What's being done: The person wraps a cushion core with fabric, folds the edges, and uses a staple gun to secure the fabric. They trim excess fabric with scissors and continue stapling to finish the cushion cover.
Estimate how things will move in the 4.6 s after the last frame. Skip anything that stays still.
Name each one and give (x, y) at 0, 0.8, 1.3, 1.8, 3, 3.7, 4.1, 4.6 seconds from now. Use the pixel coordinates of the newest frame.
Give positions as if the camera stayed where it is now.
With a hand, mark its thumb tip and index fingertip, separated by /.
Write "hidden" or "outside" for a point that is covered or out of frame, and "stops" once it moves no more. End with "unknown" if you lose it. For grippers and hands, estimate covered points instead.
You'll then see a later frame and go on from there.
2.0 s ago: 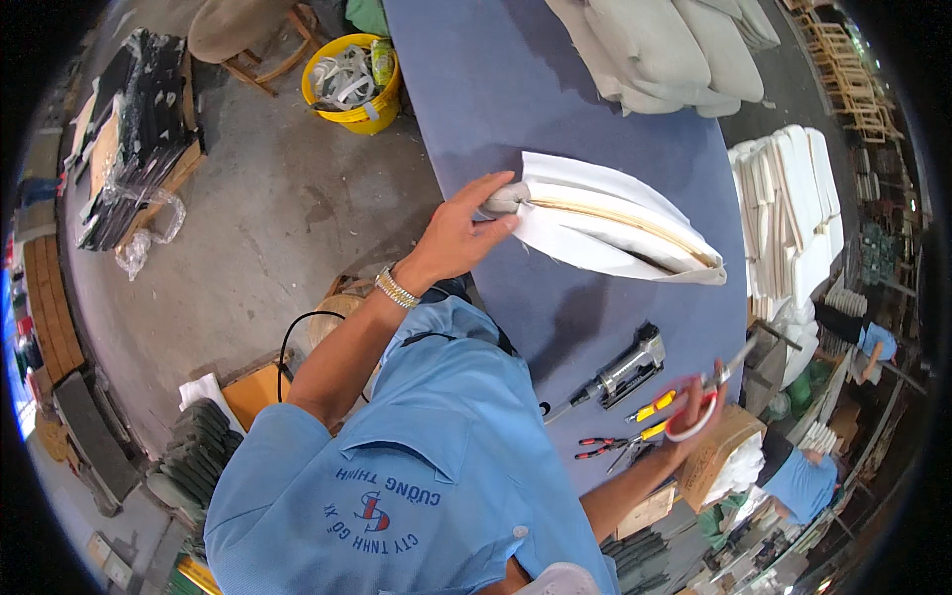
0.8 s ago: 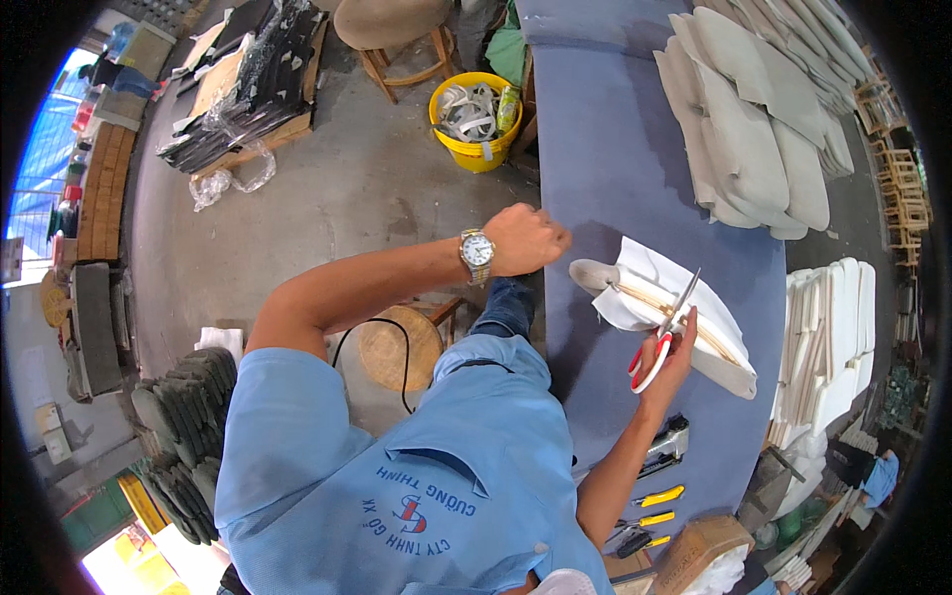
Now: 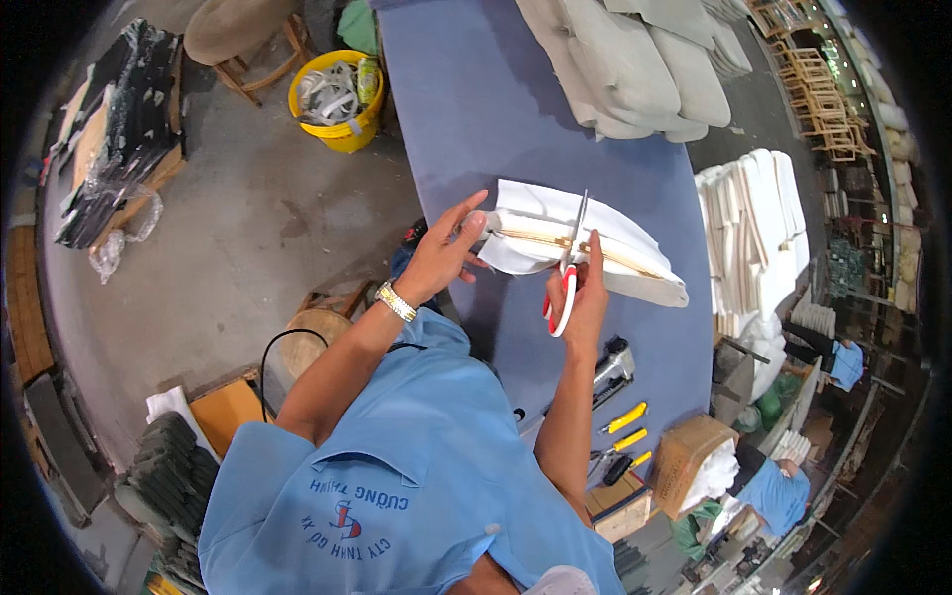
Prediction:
fabric-wrapped cushion with white lining: (588, 247) (569, 234) (564, 236) (561, 240) (560, 249) (559, 251) (556, 250) (557, 242)
left hand: (480, 213)/(482, 196) (505, 238)/(497, 202) (501, 248)/(496, 209) (501, 254)/(497, 211) (498, 268)/(496, 216) (489, 250)/(492, 215) (494, 258)/(494, 211) (502, 259)/(496, 205)
right hand: (560, 271)/(597, 230) (565, 305)/(584, 264) (560, 296)/(575, 260) (562, 290)/(570, 261) (567, 295)/(577, 264) (563, 301)/(576, 271) (558, 301)/(569, 268) (559, 294)/(573, 260)

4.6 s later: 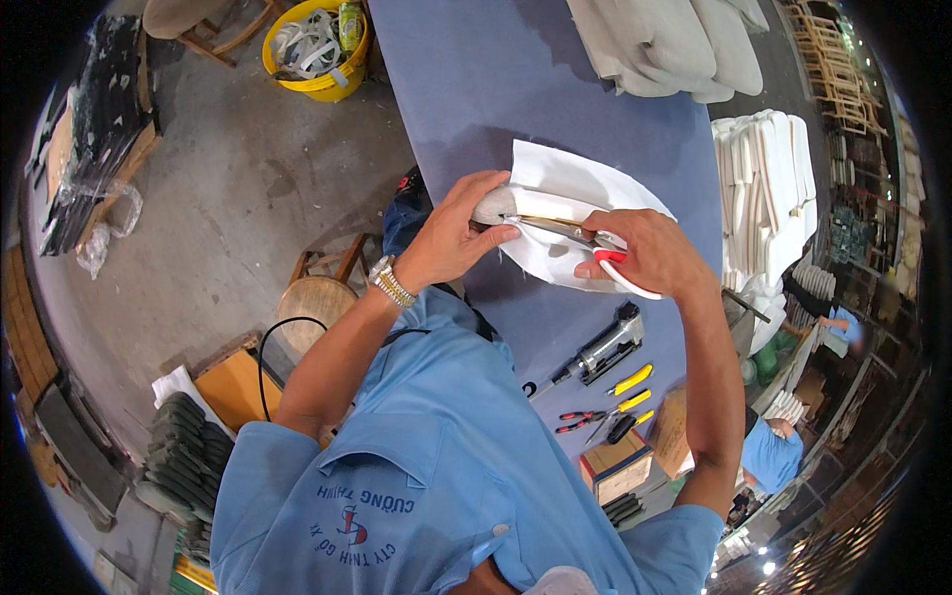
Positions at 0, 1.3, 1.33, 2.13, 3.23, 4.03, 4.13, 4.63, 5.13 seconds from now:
fabric-wrapped cushion with white lining: (579, 219) (581, 227) (581, 226) (584, 219) (592, 256) (606, 218) (619, 216) stops
red and white handled scissors: (595, 242) (583, 244) (583, 244) (593, 238) (600, 399) (597, 396) stops
left hand: (515, 236)/(508, 172) (509, 203)/(498, 208) (509, 203)/(498, 207) (512, 180)/(507, 187) (466, 183)/(469, 188) (517, 153)/(514, 155) (511, 147)/(510, 147) (475, 173)/(491, 144) (477, 190)/(499, 149)
right hand: (579, 277)/(594, 237) (566, 279)/(577, 236) (566, 277)/(577, 235) (576, 272)/(593, 234) (606, 387)/(624, 388) (521, 167)/(528, 143) (513, 162)/(518, 144) (530, 149)/(535, 142) (543, 159)/(544, 153)

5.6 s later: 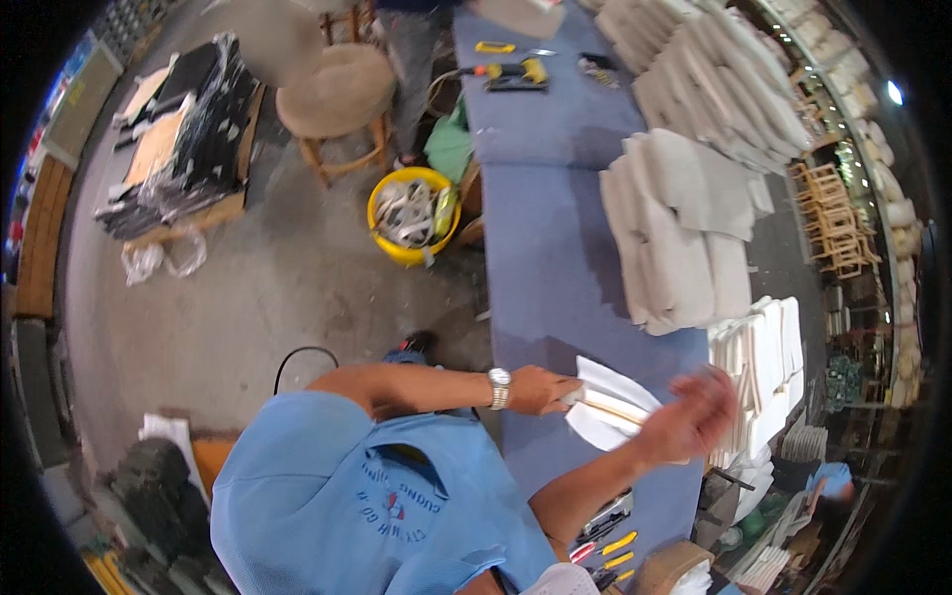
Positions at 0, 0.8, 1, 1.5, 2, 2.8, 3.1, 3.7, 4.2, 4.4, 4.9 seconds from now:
fabric-wrapped cushion with white lining: (617, 411) (638, 416) (639, 412) (631, 440) (616, 447) (602, 451) (605, 447) (620, 440) (614, 448) stops
silver pneumatic staple gun: (608, 516) (608, 516) (608, 516) (608, 516) (608, 516) (608, 516) (608, 516) (608, 516) (602, 513) (608, 516) (583, 512)
left hand: (562, 411)/(579, 382) (579, 406)/(590, 379) (585, 404)/(593, 378) (536, 448)/(551, 416) (527, 465)/(550, 440) (531, 477)/(542, 444) (533, 475)/(552, 451) (529, 456)/(553, 439) stops
right hand: (703, 382)/(702, 374) (653, 556)/(673, 515) outside (594, 467)/(602, 457) (549, 458)/(559, 461) (554, 470)/(556, 478) (557, 466)/(559, 474) (554, 452)/(559, 455) (587, 511)/(611, 516) (601, 514)/(617, 514) (542, 522)/(559, 509)

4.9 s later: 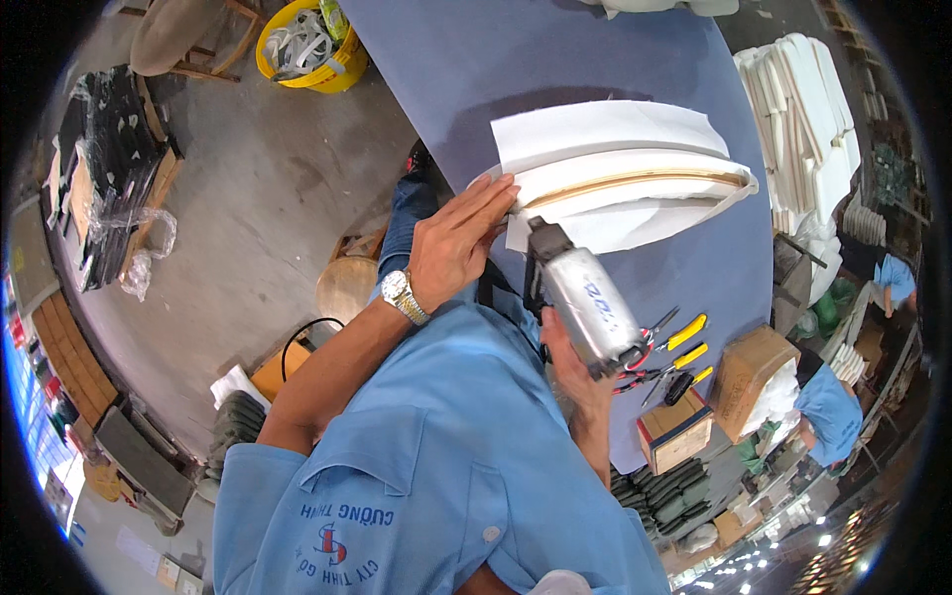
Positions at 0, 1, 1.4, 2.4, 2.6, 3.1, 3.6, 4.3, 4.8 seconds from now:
fabric-wrapped cushion with white lining: (617, 177) (610, 186) (610, 180) (612, 183) (617, 177) (609, 202) (694, 151) (612, 212) (615, 228)
silver pneumatic staple gun: (586, 302) (531, 282) (535, 276) (565, 321) (607, 308) (626, 305) stops
left hand: (487, 228)/(512, 189) (485, 241)/(504, 198) (485, 229)/(502, 179) (491, 226)/(502, 182) (489, 222)/(500, 176) (486, 264)/(497, 218) (435, 571)/outside (502, 218)/(496, 164) (490, 253)/(502, 198)
right hand: (541, 325)/(562, 299) (507, 309)/(525, 270) (512, 294)/(530, 273) (544, 327)/(564, 307) (590, 314)/(613, 302) (669, 208)/(661, 199) (753, 191)/(744, 164) (536, 187)/(523, 158) (495, 180)/(511, 176)

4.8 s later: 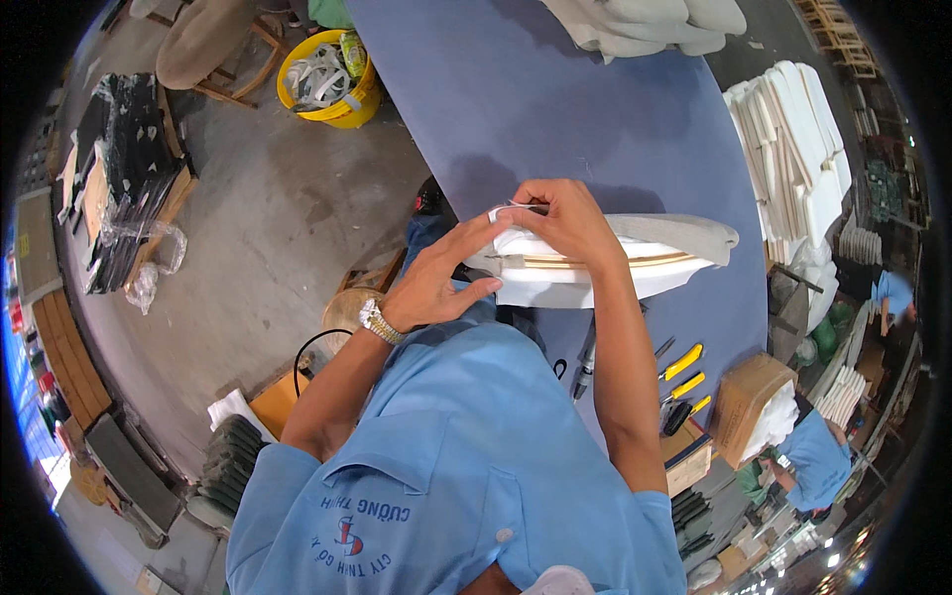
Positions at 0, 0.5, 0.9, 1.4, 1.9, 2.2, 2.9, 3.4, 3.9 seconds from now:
fabric-wrapped cushion with white lining: (610, 259) (603, 253) (593, 246) (595, 251) (592, 253) (594, 251) (607, 253) (607, 252) (694, 249)
left hand: (497, 283)/(509, 232) (495, 283)/(513, 236) (494, 282)/(516, 233) (492, 282)/(500, 216) (498, 279)/(503, 221) (496, 273)/(503, 218) (482, 273)/(485, 223) (477, 274)/(476, 222) (658, 241)/(683, 177)
right hand: (502, 216)/(516, 213) (527, 260)/(545, 260) (528, 260)/(539, 256) (507, 274)/(524, 261) (503, 273)/(517, 259) (497, 272)/(515, 259) (483, 265)/(502, 258) (492, 264)/(503, 256) (710, 227)/(715, 220)

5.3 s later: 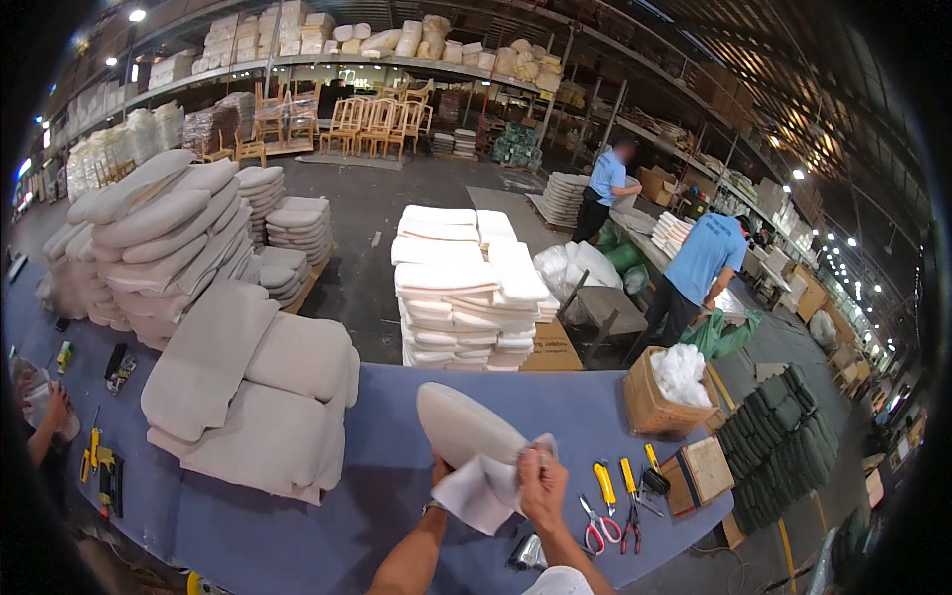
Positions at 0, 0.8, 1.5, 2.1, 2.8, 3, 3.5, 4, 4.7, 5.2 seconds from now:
fabric-wrapped cushion with white lining: (479, 454) (406, 594) (415, 588) (418, 591) (440, 587) (443, 592) (444, 592) (443, 588) (451, 584) (453, 583)
silver pneumatic staple gun: (528, 552) (528, 552) (528, 552) (528, 552) (528, 552) (528, 552) (528, 552) (528, 552) (552, 559) (568, 590)
left hand: (435, 449)/(460, 447) (384, 545)/(372, 544) (477, 576)/(492, 528) (501, 574)/(514, 540) (492, 576)/(500, 557) (502, 547)/(507, 545) (511, 565)/(522, 547) (507, 580)/(512, 545) stops
right hand: (526, 455)/(524, 479) (501, 549)/(493, 568) (489, 546)/(483, 564) (517, 558)/(506, 578) (506, 572)/(488, 589) (505, 572)/(489, 590) (510, 575)/(496, 589) (514, 575)/(495, 585) (530, 565)/(544, 539) outside/(562, 587)

